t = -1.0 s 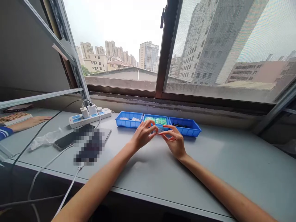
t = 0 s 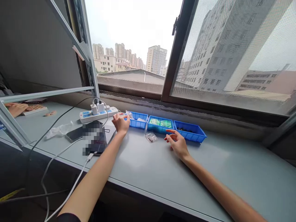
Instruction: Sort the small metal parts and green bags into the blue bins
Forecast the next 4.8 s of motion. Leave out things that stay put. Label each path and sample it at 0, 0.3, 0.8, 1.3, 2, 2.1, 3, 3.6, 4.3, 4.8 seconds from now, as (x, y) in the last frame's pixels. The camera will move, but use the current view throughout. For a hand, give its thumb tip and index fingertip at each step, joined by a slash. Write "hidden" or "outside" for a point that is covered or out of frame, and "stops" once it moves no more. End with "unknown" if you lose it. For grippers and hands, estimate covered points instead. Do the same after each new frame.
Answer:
small clear parts bag: (152, 137) (152, 137) (152, 137) (156, 138) (162, 133) (163, 133) (163, 133) (154, 149) stops
left hand: (127, 116)/(129, 119) (127, 117)/(127, 113) (142, 120)/(141, 123) (154, 139)/(154, 140) (164, 132)/(163, 136) (162, 133)/(160, 134) (162, 133)/(160, 132) (159, 155)/(156, 144) (156, 157)/(155, 147) (155, 151)/(147, 145)
right hand: (166, 135)/(165, 132) (166, 135)/(165, 133) (165, 136)/(163, 135) (164, 137)/(161, 136) (163, 134)/(163, 134) (163, 134)/(165, 135) (165, 134)/(166, 137) (165, 131)/(164, 135) (162, 135)/(161, 137) (164, 133)/(162, 135)

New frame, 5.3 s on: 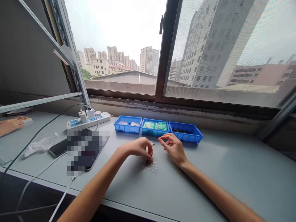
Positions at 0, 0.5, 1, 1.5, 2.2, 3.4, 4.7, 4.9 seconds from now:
small clear parts bag: (151, 166) (151, 144) (157, 143) (159, 136) (159, 136) (118, 121) hidden hidden
small clear parts bag: hidden hidden hidden hidden hidden (146, 144) (151, 141) (150, 135)
left hand: (154, 165)/(150, 160) (158, 140)/(151, 141) (154, 141)/(153, 143) (155, 136)/(155, 137) (154, 138)/(155, 138) (118, 119)/(118, 122) (149, 142)/(151, 134) (156, 138)/(155, 134)
right hand: (159, 139)/(159, 141) (156, 142)/(158, 136) (157, 143)/(158, 141) (163, 138)/(159, 140) (166, 138)/(162, 144) (159, 142)/(158, 139) (159, 142)/(157, 145) (160, 140)/(160, 143)

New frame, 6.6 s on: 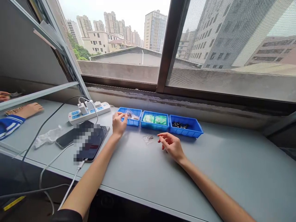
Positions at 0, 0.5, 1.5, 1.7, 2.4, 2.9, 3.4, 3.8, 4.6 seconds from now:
small clear parts bag: (148, 139) (148, 139) (148, 139) (147, 138) (153, 136) (158, 131) (128, 113) (119, 113) hidden
left hand: (126, 114)/(129, 116) (132, 113)/(135, 114) (151, 141)/(144, 136) (148, 145)/(143, 135) (152, 138)/(150, 139) (154, 135)/(155, 135) (125, 112)/(126, 112) (117, 108)/(118, 107) (131, 115)/(131, 117)
right hand: (159, 137)/(157, 138) (159, 137)/(157, 138) (156, 139)/(154, 141) (155, 137)/(154, 140) (156, 138)/(154, 137) (162, 136)/(158, 138) (158, 133)/(159, 132) (157, 135)/(158, 130) (155, 137)/(154, 138)

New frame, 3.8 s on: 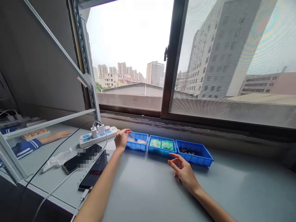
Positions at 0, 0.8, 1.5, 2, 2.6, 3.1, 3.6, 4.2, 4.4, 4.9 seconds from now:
dark blue plastic bin: (194, 153) (194, 153) (194, 153) (194, 153) (196, 158) (205, 171) (206, 173) (207, 175) (208, 180) (206, 180)
bunch of black metal screws: (188, 151) (188, 151) (188, 151) (188, 151) (192, 154) (204, 170) (204, 173) (203, 177) (205, 179) (203, 184)
left hand: (128, 130)/(129, 129) (141, 137)/(141, 140) (162, 165)/(156, 168) (162, 168)/(157, 170) (169, 173)/(159, 171) (195, 188)/(191, 163) (202, 200)/(200, 175) (202, 194)/(197, 171) (204, 199)/(200, 175) (204, 203)/(200, 176)
right hand: (168, 159)/(168, 155) (166, 161)/(164, 163) (173, 163)/(175, 168) (173, 162)/(176, 168) (199, 154)/(206, 164) (207, 169)/(204, 170) unknown

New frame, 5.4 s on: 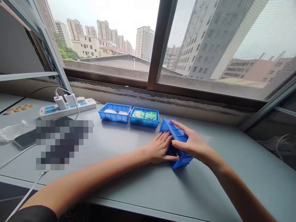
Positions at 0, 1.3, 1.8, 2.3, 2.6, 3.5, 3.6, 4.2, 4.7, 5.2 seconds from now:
dark blue plastic bin: (178, 143) (181, 128) (184, 129) (180, 124) (179, 120) (188, 104) stops
blue plastic bin: (144, 117) (144, 117) (143, 117) (140, 128) (137, 128) (141, 128) (143, 128) (149, 130) (154, 128) (157, 125)
bunch of black metal screws: (176, 153) (172, 153) (171, 149) stops
bunch of green bags: (144, 115) (144, 115) (143, 115) (141, 125) (138, 126) (141, 125) (143, 125) (149, 129) (150, 131) (145, 148)
left hand: (178, 162)/(175, 138) (179, 156)/(173, 135) (154, 127)/(154, 121) (150, 137)/(149, 135) (145, 138)/(148, 137) (151, 136)/(154, 136) (152, 135)/(155, 135) (135, 118)/(139, 118) (128, 123)/(127, 115) (146, 133)/(145, 123)
right hand: (172, 141)/(169, 122) (179, 125)/(177, 115) (181, 123)/(177, 120) (180, 129)/(172, 126) (170, 127)/(164, 123) (163, 126)/(159, 126) (162, 123)/(162, 123) (162, 127)/(164, 124) (161, 133)/(166, 124) (157, 136)/(163, 130)

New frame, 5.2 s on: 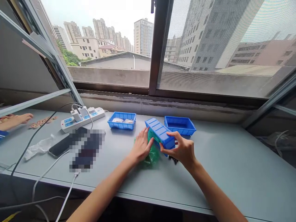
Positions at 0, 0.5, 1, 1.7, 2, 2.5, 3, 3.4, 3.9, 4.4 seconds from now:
blue plastic bin: (160, 133) (161, 132) (168, 125) (167, 132) (157, 124) (150, 123) stops
left hand: (152, 138)/(150, 128) (151, 139)/(152, 135) (155, 142)/(155, 143) (159, 142)/(158, 137) (154, 130)/(156, 131) (148, 126)/(150, 129) (153, 136)/(146, 129) (156, 137)/(151, 130) (150, 131)/(151, 126) (152, 130)/(152, 124)
right hand: (161, 142)/(166, 136) (165, 140)/(169, 135) (173, 135)/(179, 130) (182, 126)/(184, 125) (178, 123)/(176, 120) (177, 131)/(174, 128) (175, 130)/(173, 130) stops

